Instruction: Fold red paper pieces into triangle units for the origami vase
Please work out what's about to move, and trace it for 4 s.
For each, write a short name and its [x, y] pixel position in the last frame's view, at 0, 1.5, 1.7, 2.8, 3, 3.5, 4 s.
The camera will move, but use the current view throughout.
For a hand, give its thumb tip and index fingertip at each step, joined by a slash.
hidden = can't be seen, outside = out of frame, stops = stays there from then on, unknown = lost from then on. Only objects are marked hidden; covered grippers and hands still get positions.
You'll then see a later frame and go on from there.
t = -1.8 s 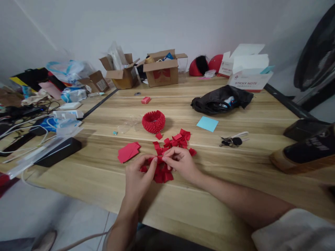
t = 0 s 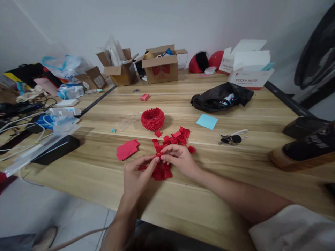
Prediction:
red paper piece: [159, 156] [159, 157] [159, 157] [166, 153] stops
left hand: [158, 160]/[158, 158] [156, 161]/[157, 159] [156, 161]/[157, 159] [134, 156]/[135, 151] [133, 158]/[135, 150] [122, 156]/[124, 151] [130, 156]/[130, 156]
right hand: [160, 157]/[162, 154] [160, 157]/[162, 158] [160, 157]/[161, 157] [167, 144]/[170, 160] stops

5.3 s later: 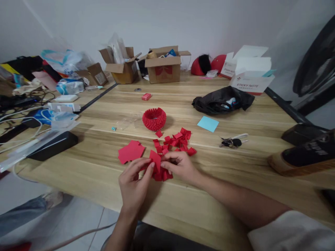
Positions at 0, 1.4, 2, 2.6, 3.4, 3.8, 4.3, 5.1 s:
left hand: [152, 165]/[152, 160] [158, 168]/[159, 159] [158, 168]/[158, 160] [158, 168]/[159, 162] stops

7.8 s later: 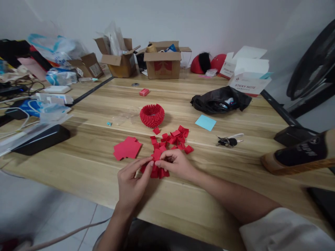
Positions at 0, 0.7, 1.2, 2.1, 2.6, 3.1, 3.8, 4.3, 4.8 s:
red paper sheet: [157, 155] [158, 155] [158, 155] [158, 154] [159, 154] [151, 159] [150, 159] [154, 150] [151, 153]
left hand: [152, 165]/[154, 159] [152, 165]/[154, 160] [153, 164]/[155, 160] [152, 165]/[153, 161] [152, 164]/[153, 160] [151, 164]/[150, 155] [151, 163]/[148, 154] [151, 165]/[150, 156] [155, 166]/[157, 164]
right hand: [153, 165]/[160, 167] [154, 163]/[160, 167] [154, 164]/[160, 168] [153, 165]/[159, 168] [154, 165]/[159, 169] [155, 160]/[159, 163] [154, 162]/[161, 166] [158, 154]/[161, 161] [155, 159]/[159, 164]

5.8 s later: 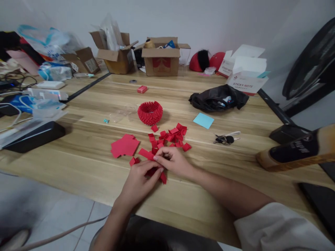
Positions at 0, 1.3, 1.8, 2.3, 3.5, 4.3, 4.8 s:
red paper sheet: [147, 155] [152, 161] [150, 160] [152, 158] stops
left hand: [161, 168]/[165, 171] [147, 161]/[145, 163] [149, 163]/[147, 166] [150, 164]/[151, 156] [151, 162]/[151, 159] [149, 163]/[145, 161] [149, 163]/[147, 163]
right hand: [153, 159]/[157, 164] [154, 158]/[157, 163] [151, 165]/[151, 161] [152, 161]/[156, 156] [152, 160]/[156, 157] [154, 160]/[155, 159] [153, 161]/[159, 161]

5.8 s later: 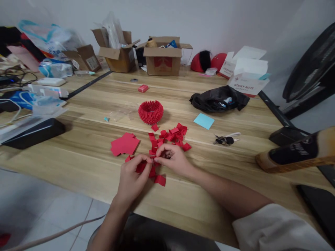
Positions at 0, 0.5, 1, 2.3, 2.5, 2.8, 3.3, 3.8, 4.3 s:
left hand: [150, 161]/[152, 165] [150, 162]/[154, 164] [150, 161]/[153, 161] [149, 160]/[149, 158] [148, 160]/[148, 158] [148, 160]/[148, 158] [148, 160]/[150, 159] [149, 160]/[150, 160] [152, 161]/[154, 161]

